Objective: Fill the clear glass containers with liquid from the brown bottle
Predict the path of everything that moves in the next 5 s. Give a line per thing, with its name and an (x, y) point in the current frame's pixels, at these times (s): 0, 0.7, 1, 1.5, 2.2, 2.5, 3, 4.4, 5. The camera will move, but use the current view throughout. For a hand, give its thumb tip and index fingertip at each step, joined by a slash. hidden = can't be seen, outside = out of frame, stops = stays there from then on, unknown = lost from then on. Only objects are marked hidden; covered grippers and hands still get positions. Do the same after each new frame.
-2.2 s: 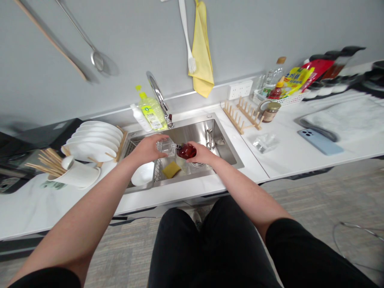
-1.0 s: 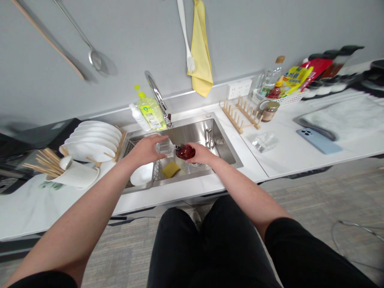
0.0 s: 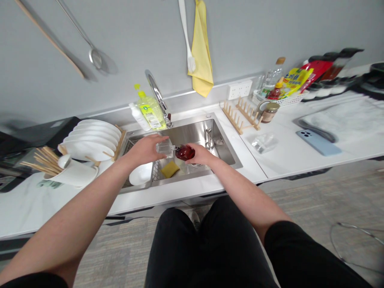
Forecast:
clear square container: (165, 148) (165, 147) (165, 148) (166, 148) (167, 146) (167, 147) (168, 145) (171, 141) (173, 138)
left hand: (168, 155)/(170, 138) (167, 155)/(170, 137) (166, 155)/(171, 138) (166, 155)/(172, 138) (166, 154)/(172, 137) (166, 153)/(173, 137) (165, 152)/(173, 136) (166, 145)/(177, 131) (168, 143)/(180, 129)

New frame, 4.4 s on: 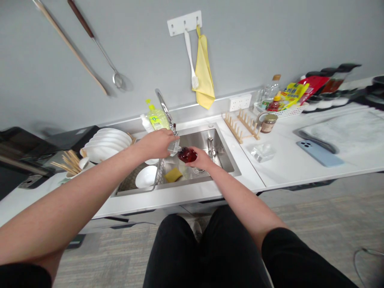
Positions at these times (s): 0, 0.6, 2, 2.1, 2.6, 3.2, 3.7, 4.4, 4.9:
brown bottle: (187, 155) (188, 154) (190, 151) (190, 151) (190, 151) (190, 151) (190, 151) (189, 158) (209, 181)
clear square container: (173, 147) (175, 145) (183, 141) (183, 142) (185, 142) (185, 142) (186, 142) (161, 163) (158, 184)
left hand: (169, 151)/(179, 139) (170, 149)/(182, 137) (176, 142)/(189, 136) (176, 142)/(189, 136) (177, 142)/(190, 137) (179, 143)/(192, 137) (180, 143)/(192, 137) (163, 170)/(156, 157) (160, 193)/(152, 180)
right hand: (185, 165)/(185, 150) (186, 164)/(186, 148) (187, 161)/(189, 145) (187, 161)/(189, 145) (187, 161)/(189, 145) (187, 162)/(189, 145) (187, 162)/(190, 145) (186, 169)/(186, 150) (201, 192)/(207, 170)

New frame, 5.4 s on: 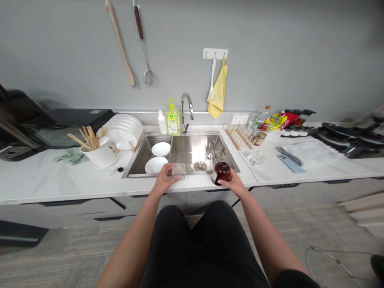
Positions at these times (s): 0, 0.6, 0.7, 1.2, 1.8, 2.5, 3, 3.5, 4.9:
clear square container: (178, 171) (191, 191) (198, 197) (192, 199) (197, 204) (207, 232) (207, 236) (207, 233) (206, 238)
white pump cap: (111, 173) (111, 173) (111, 173) (105, 172) (121, 191) (203, 237) (203, 242) (203, 232) (205, 240)
left hand: (181, 178)/(173, 166) (195, 199)/(185, 180) (200, 207)/(192, 185) (112, 173)/(105, 167) (122, 189)/(122, 185) (203, 236)/(200, 238) (209, 241)/(208, 215) (203, 231)/(198, 211) (207, 242)/(196, 212)
right hand: (217, 182)/(220, 168) (214, 202)/(216, 181) (200, 210)/(203, 184) (189, 207)/(193, 188) (195, 216)/(197, 193) (202, 249)/(203, 218) (202, 253)/(203, 222) (202, 250)/(204, 219) (202, 260)/(202, 220)

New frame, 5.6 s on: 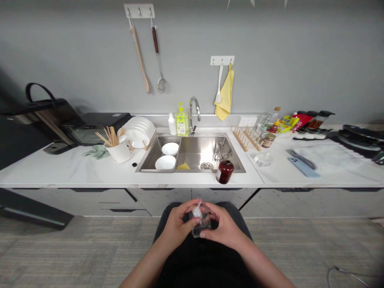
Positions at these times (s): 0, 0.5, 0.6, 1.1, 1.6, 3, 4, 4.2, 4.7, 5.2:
clear square container: (202, 222) (173, 193) (149, 181) (112, 168) (116, 167) stops
clear square container: (264, 158) (264, 158) (264, 158) (264, 158) (264, 158) (209, 228) (209, 224) (207, 225) (207, 226) (207, 223)
white pump cap: (197, 211) (168, 183) (144, 175) (107, 165) (115, 157) hidden hidden hidden hidden hidden
white pump cap: (257, 159) (257, 159) (257, 159) (257, 159) (257, 159) (208, 216) (209, 218) (208, 220) (207, 222) (204, 208)
left hand: (199, 219)/(199, 200) (171, 198)/(163, 185) (151, 185)/(139, 177) (123, 169)/(107, 168) (156, 173)/(147, 164) (211, 227)/(215, 206) (214, 236)/(213, 202) (206, 223)/(207, 202) (215, 242)/(215, 206) (210, 219)/(204, 199)
right hand: (198, 236)/(197, 206) (195, 203)/(195, 187) (199, 201)/(197, 189) (221, 198)/(218, 196) (261, 163)/(280, 160) (208, 250)/(206, 211) (207, 247)/(209, 214) (206, 250)/(208, 216) (206, 250)/(207, 216) (206, 245)/(209, 214)

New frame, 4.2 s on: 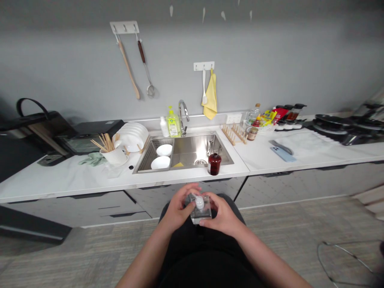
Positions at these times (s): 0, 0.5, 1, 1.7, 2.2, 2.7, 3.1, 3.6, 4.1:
clear square container: (201, 210) (201, 210) (201, 207) (202, 205) (202, 204) (201, 195) (198, 190) stops
white pump cap: (199, 202) (199, 203) (195, 192) (190, 186) (183, 188) (135, 183) (120, 176) (122, 175) (124, 172)
left hand: (196, 201)/(197, 185) (203, 213)/(203, 188) (199, 197)/(194, 183) (195, 190)/(188, 178) (187, 190)/(183, 181) (138, 183)/(132, 184) (124, 174)/(120, 175) (126, 175)/(117, 173) (131, 177)/(121, 175)
right hand: (198, 224)/(200, 198) (198, 224)/(198, 198) (199, 221)/(200, 197) (200, 219)/(202, 196) (199, 216)/(201, 194) (197, 204)/(199, 186) (193, 195)/(196, 180) (194, 193)/(196, 178) (196, 196)/(198, 180)

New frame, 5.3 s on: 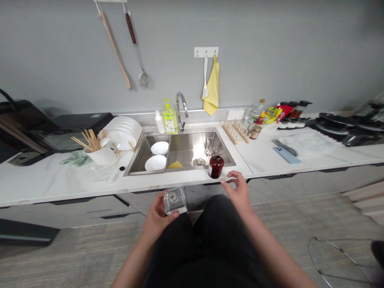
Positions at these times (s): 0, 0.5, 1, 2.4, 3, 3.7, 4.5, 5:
brown bottle: (216, 166) (216, 167) (207, 151) (193, 147) stops
clear square container: (175, 201) (166, 193) (170, 157) (180, 139) stops
left hand: (177, 212)/(168, 193) (168, 201)/(160, 186) (172, 163)/(166, 152) (181, 144)/(177, 136) stops
right hand: (220, 180)/(227, 173) (208, 172)/(218, 159) (201, 156)/(207, 144) (190, 153)/(191, 144) stops

